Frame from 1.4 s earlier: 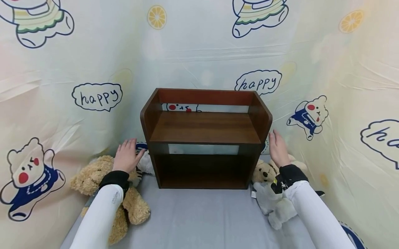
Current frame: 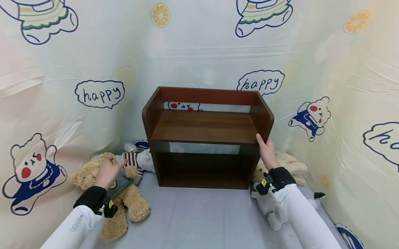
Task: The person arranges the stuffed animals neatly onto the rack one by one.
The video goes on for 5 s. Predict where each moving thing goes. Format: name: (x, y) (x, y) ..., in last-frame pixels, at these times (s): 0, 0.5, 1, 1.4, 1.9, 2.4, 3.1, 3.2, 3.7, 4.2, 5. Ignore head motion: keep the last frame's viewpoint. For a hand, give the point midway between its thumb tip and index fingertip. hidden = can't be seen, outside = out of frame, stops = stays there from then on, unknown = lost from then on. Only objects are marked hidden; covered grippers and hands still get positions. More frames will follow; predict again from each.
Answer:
tan teddy bear in blue shirt: (117, 187) (117, 187) (117, 187) (117, 187) (117, 187) (120, 186) (122, 185) (122, 185) (124, 183) (125, 182) (121, 185)
left hand: (112, 159) (111, 171) unknown

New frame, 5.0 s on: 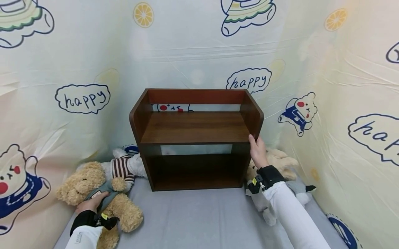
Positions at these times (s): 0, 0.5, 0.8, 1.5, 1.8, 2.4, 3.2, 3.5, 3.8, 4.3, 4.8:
tan teddy bear in blue shirt: (104, 196) (103, 196) (101, 197) (97, 192) (100, 187) (106, 186) (119, 187) (125, 186) (133, 184) (145, 182) (155, 178)
left hand: (84, 201) (85, 201) (83, 199) (80, 186) (82, 182) (92, 181) (111, 182) (117, 180) (127, 179) (140, 177) (152, 175)

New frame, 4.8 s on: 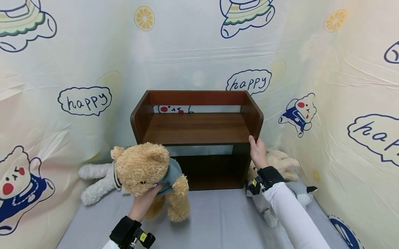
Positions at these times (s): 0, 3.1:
tan teddy bear in blue shirt: (156, 178) (174, 166)
left hand: (153, 176) (164, 173)

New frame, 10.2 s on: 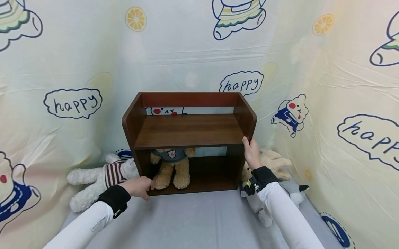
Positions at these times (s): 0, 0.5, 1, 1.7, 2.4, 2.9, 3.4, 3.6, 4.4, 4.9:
left hand: (145, 197) (136, 199) (127, 192) (124, 184) (121, 175) (118, 174) (117, 174) (114, 176) (108, 182) (108, 185)

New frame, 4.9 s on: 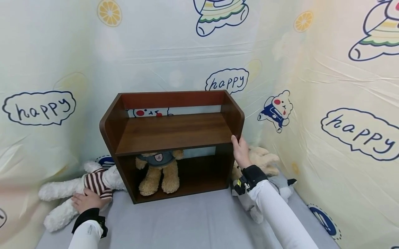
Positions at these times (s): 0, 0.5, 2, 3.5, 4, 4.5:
white teddy bear in striped shirt: (92, 185) (92, 187) (91, 190) hidden (85, 208) (85, 208)
left hand: (89, 196) (86, 202) (82, 207) unknown

